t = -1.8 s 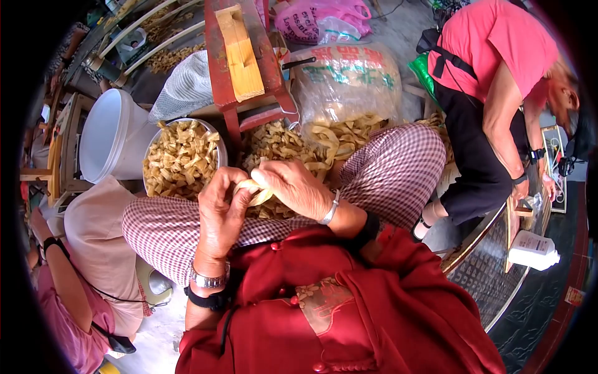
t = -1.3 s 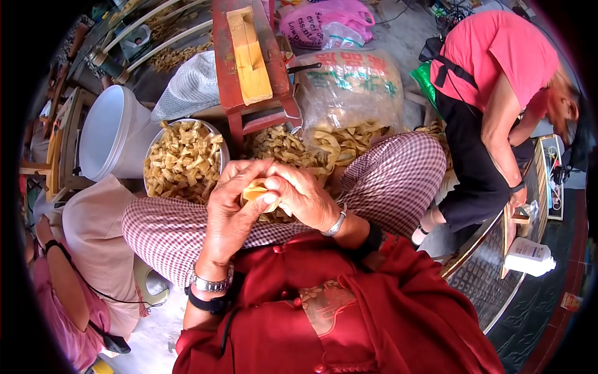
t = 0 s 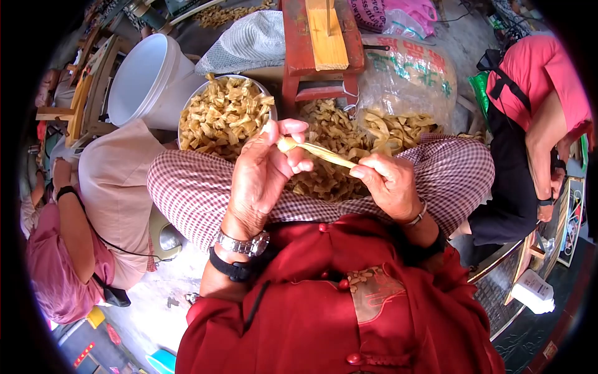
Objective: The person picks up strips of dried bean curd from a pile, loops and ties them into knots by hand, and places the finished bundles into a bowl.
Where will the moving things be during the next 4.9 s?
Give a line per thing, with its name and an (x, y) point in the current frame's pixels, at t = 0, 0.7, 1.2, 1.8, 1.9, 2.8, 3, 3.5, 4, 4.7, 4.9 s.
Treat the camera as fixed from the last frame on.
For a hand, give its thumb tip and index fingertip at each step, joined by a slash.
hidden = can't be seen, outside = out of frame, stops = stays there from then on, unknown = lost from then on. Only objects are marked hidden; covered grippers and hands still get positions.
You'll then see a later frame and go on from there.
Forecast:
pale yellow dried bean curd strip: (320, 152) (317, 161) (347, 183) (324, 167) (313, 149) (334, 173) (329, 164) (321, 144) (310, 152) (309, 151) (307, 156)
left hand: (265, 119)/(302, 124) (280, 143)/(284, 142) (271, 182)/(303, 187) (319, 177)/(334, 174) (320, 156)/(336, 144) (328, 211)/(355, 178) (327, 184)/(341, 173) (317, 143)/(325, 151) (306, 126)/(307, 133) (316, 157)/(313, 152) (305, 173)/(301, 167)
right hand: (353, 170)/(360, 168) (357, 181)/(366, 173) (394, 173)/(386, 161) (332, 159)/(314, 122) (321, 169)/(304, 136) (361, 149)/(345, 138) (343, 149)/(328, 145) (320, 158)/(313, 163) (314, 164)/(318, 157) (326, 162)/(316, 153) (326, 163)/(322, 160)

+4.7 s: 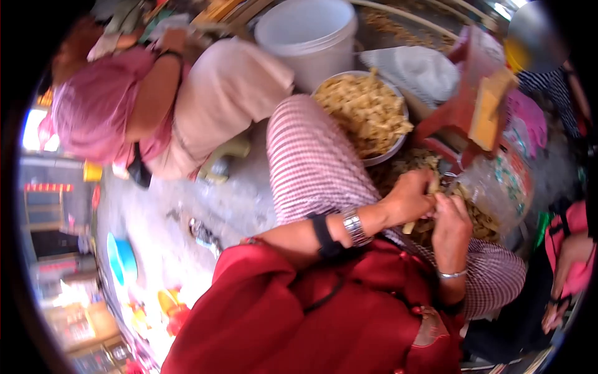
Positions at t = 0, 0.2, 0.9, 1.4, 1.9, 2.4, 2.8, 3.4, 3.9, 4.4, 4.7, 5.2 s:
pale yellow dried bean curd strip: (433, 190) (430, 193) (357, 150) (372, 155) hidden hidden hidden (378, 154) (393, 159) (403, 154) (410, 150) (421, 153)
left hand: (432, 197)/(433, 192) (422, 203)/(422, 197) (367, 162)/(366, 161) (365, 160)/(366, 156) (367, 170)/(356, 155) (381, 174)/(372, 155) (385, 175)/(377, 156) (370, 156)/(363, 142) (387, 163)/(385, 151) (397, 154)/(394, 145) (403, 152)/(400, 143) (418, 157)/(421, 143)
right hand: (441, 207)/(439, 195) (438, 207)/(436, 203) (366, 165)/(357, 156) (376, 158)/(375, 142) (386, 160)/(386, 155) (397, 163)/(396, 157) (400, 160)/(399, 159) (384, 167)/(384, 154) (398, 165)/(404, 162) (411, 163)/(415, 159) (421, 159)/(423, 153) (429, 162)/(431, 158)

